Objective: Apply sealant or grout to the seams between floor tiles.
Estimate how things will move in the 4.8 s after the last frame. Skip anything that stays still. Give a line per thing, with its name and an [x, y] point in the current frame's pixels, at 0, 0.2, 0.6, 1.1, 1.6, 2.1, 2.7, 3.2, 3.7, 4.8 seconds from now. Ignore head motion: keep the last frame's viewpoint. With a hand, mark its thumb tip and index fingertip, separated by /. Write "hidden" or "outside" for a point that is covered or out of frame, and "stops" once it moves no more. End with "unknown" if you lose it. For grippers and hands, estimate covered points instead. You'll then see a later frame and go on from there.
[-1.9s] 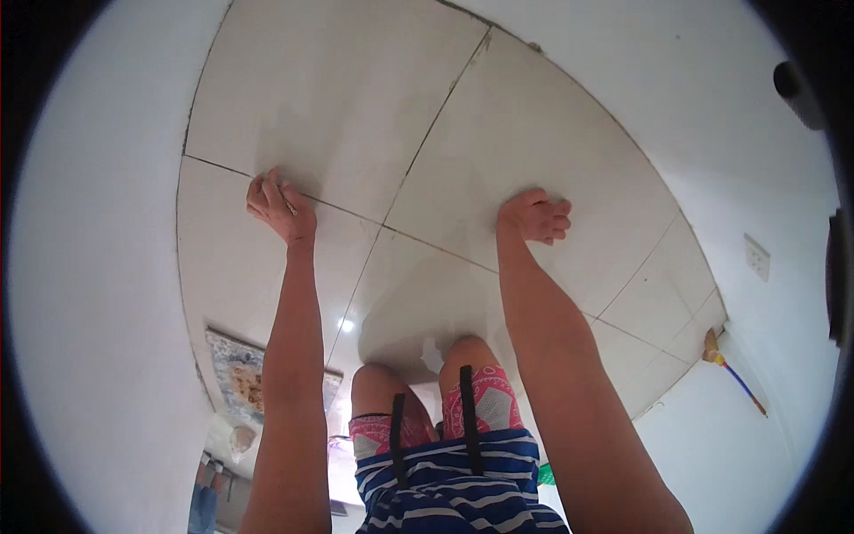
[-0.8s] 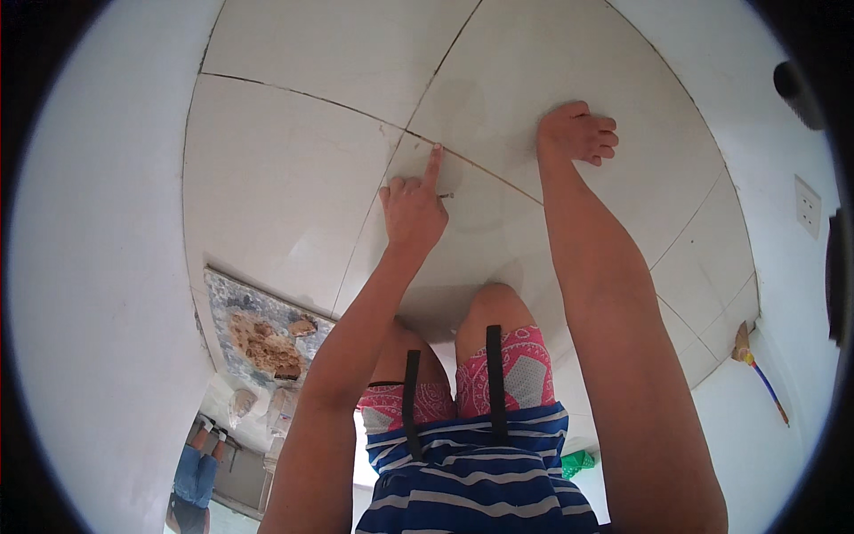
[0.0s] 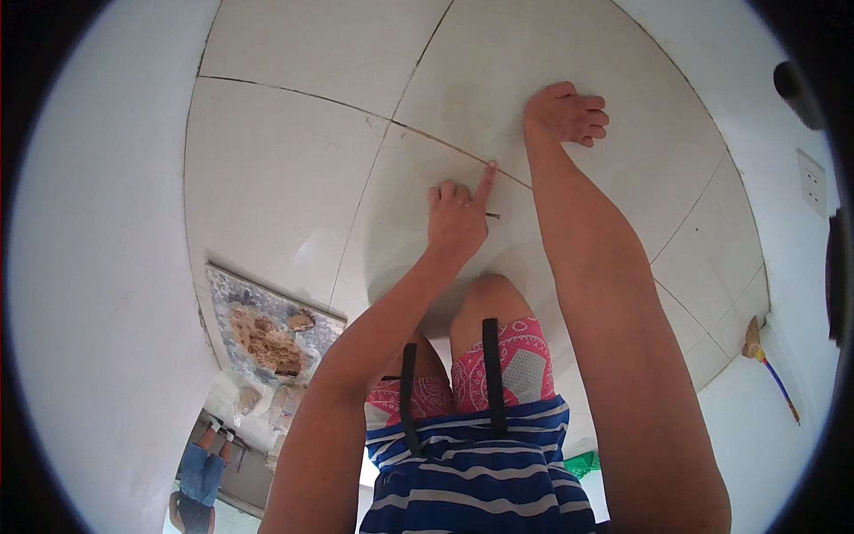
thin metal nail-like rod: [490, 215] [495, 218] [435, 188] [349, 171] [358, 35] outside outside outside outside outside
left hand: [469, 208]/[491, 165] [474, 211]/[497, 169] [438, 204]/[438, 176] [350, 175]/[358, 170] [372, 27]/[372, 27] outside outside outside outside outside
right hand: [570, 93]/[592, 106] [574, 92]/[594, 105] [578, 91]/[595, 103] [567, 75]/[589, 80] [572, 91]/[596, 97] [563, 98]/[590, 104] [558, 101]/[585, 106] [558, 101]/[585, 106] [555, 101]/[584, 105] [563, 102]/[589, 107]

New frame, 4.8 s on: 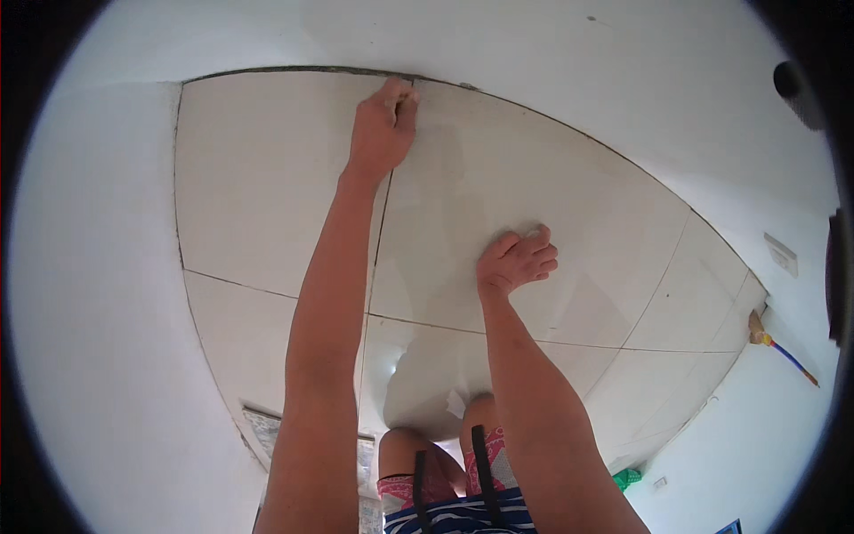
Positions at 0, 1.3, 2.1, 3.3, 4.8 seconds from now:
thin metal nail-like rod: [398, 107] [309, 301] [197, 283] [242, 300] [234, 290]
left hand: [404, 102]/[405, 104] [308, 284]/[305, 274] [203, 271]/[205, 267] [249, 288]/[251, 284] [246, 277]/[247, 277]
right hand: [516, 236]/[543, 228] [534, 214]/[555, 215] [544, 206]/[564, 210] [548, 214]/[571, 215] [531, 202]/[557, 202]

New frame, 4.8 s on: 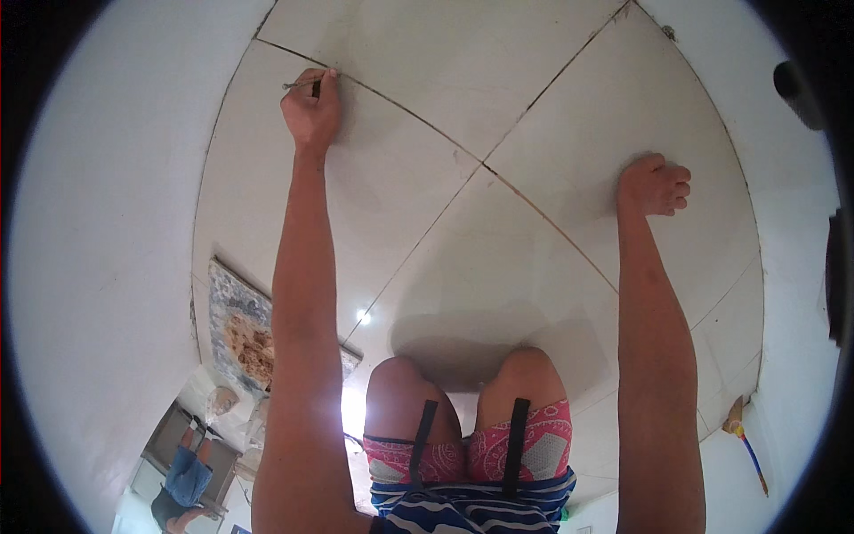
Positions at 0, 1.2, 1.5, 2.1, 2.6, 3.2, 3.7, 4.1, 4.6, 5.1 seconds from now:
thin metal nail-like rod: [306, 81] [295, 75] [294, 76] [294, 72] [307, 81] [312, 80] [292, 75] [318, 84] [331, 85] [322, 89]
left hand: [333, 71]/[330, 77] [322, 63]/[322, 71] [319, 64]/[317, 72] [319, 62]/[318, 68] [329, 67]/[328, 73] [339, 70]/[336, 75] [319, 64]/[320, 71] [338, 72]/[337, 76] [356, 77]/[351, 79] [343, 76]/[342, 84]

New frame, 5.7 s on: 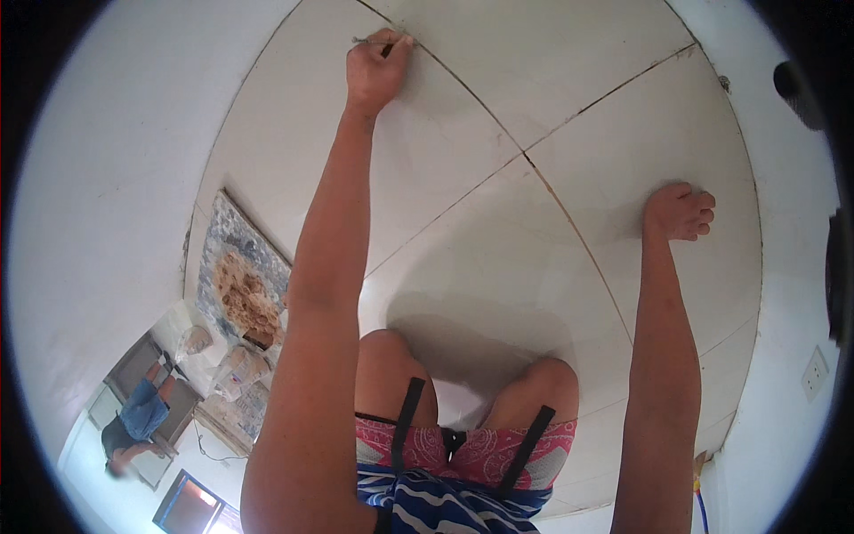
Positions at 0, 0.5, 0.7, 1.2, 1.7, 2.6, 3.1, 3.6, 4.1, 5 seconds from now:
thin metal nail-like rod: [378, 41] [380, 38] [380, 37] [370, 33] [355, 30] [353, 24] [364, 39] [394, 131] [421, 113] [421, 113]
left hand: [405, 36]/[401, 40] [403, 34]/[400, 37] [410, 37]/[407, 42] [396, 30]/[393, 40] [389, 24]/[385, 33] [376, 17]/[373, 27] [386, 29]/[383, 38] [397, 118]/[390, 102] [408, 121]/[394, 88] [413, 131]/[400, 98]
right hand: [685, 188]/[697, 197] [685, 187]/[698, 196] [685, 186]/[697, 196] [682, 186]/[694, 194] [679, 184]/[691, 193] [681, 185]/[695, 194] [681, 183]/[694, 192] [690, 189]/[703, 194] [449, 84]/[484, 30] [387, 7]/outside

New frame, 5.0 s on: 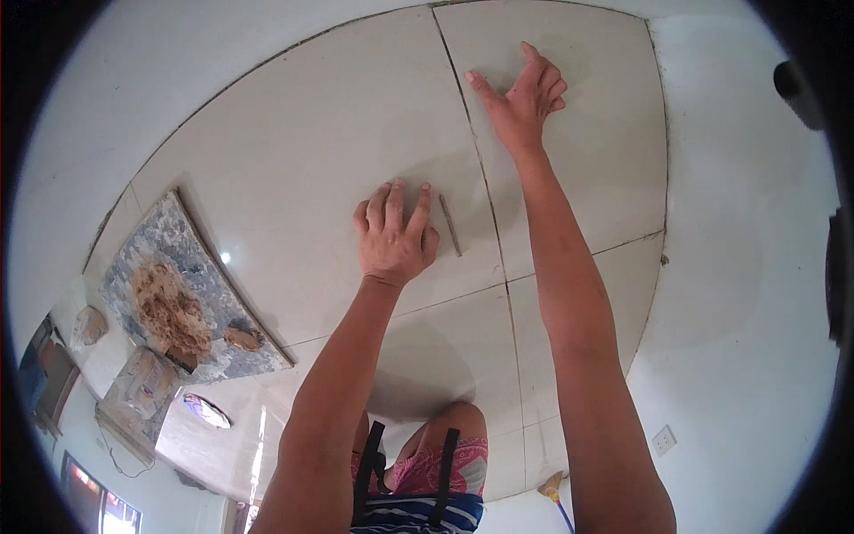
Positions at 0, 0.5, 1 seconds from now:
right hand: [463, 84]/[524, 50] [476, 146]/[514, 95] [514, 127]/[520, 117]

